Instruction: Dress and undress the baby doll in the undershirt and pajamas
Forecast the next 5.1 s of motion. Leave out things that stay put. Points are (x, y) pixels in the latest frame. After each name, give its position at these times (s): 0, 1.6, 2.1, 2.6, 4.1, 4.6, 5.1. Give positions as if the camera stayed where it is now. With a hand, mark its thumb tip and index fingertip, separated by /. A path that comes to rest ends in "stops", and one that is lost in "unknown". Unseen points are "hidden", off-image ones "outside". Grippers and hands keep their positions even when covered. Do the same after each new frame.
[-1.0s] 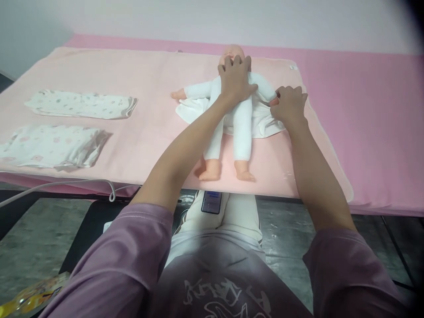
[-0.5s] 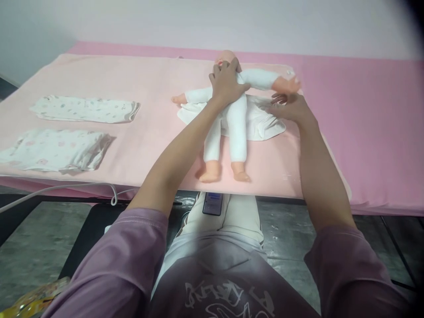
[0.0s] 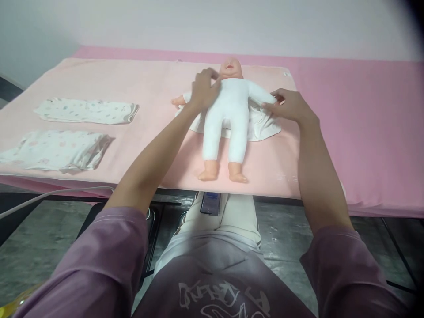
baby doll with white body: (229, 108) (386, 129) (389, 124) stops
white patterned baby undershirt: (231, 124) (231, 124) (231, 124) (228, 117) (228, 114) (228, 131) (229, 133)
left hand: (224, 81)/(221, 80) (326, 111)/(339, 102) (232, 105)/(231, 104) (189, 118)/(183, 122) (204, 125)/(200, 126) (188, 117)/(186, 113) (191, 111)/(181, 109)

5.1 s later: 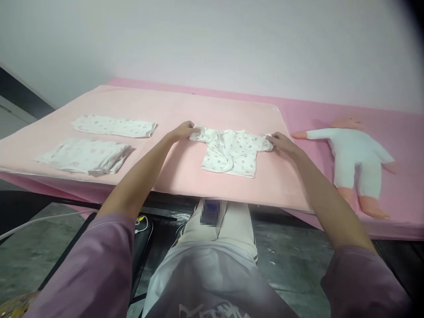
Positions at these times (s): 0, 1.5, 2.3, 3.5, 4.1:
left hand: (201, 132)/(193, 130) (224, 127)/(224, 125) (226, 133)/(230, 130) (198, 128)/(192, 127) (221, 114)/(211, 117)
right hand: (264, 136)/(269, 141) (222, 153)/(230, 155) (238, 138)/(238, 141) (267, 139)/(272, 137) (226, 121)/(228, 127)

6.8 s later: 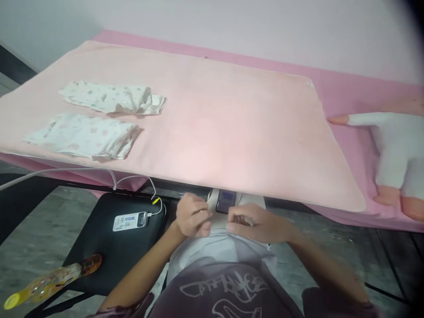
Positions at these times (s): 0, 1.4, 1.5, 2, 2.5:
dark smartphone: (227, 200) (225, 209) (224, 211) (228, 201) (229, 197)
left hand: (212, 217)/(209, 209) (216, 212)/(216, 206) (215, 214)/(215, 208) (219, 200)/(219, 195) (220, 194)/(221, 191)
right hand: (225, 230)/(234, 234) (232, 214)/(232, 214) (232, 216)/(231, 216) (236, 202)/(234, 204) (236, 198)/(237, 199)

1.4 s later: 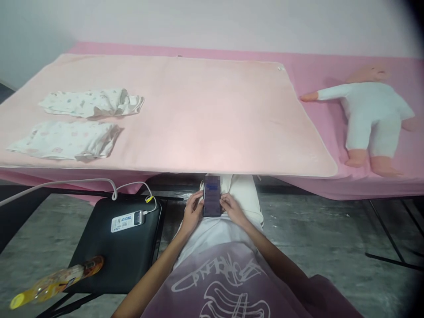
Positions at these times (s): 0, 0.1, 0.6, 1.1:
dark smartphone: (212, 196) (211, 198) (215, 189) (216, 185)
left hand: (203, 200)/(204, 195) (203, 202)/(204, 197) (206, 189)/(207, 186) (207, 183)/(209, 181)
right hand: (219, 199)/(221, 201) (219, 201)/(220, 203) (222, 189)/(222, 191) (222, 184)/(225, 186)

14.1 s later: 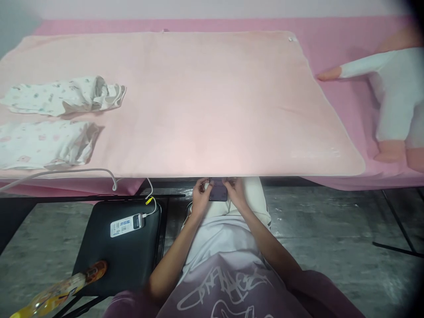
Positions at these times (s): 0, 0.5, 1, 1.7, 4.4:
left hand: (213, 182)/(210, 180) (207, 182)/(210, 181) (207, 185)/(209, 182) (206, 190)/(208, 187) (29, 140)/outside
right hand: (223, 179)/(229, 176) (226, 180)/(229, 178) (227, 183)/(229, 180) (224, 184)/(229, 178) (239, 196)/(244, 206)

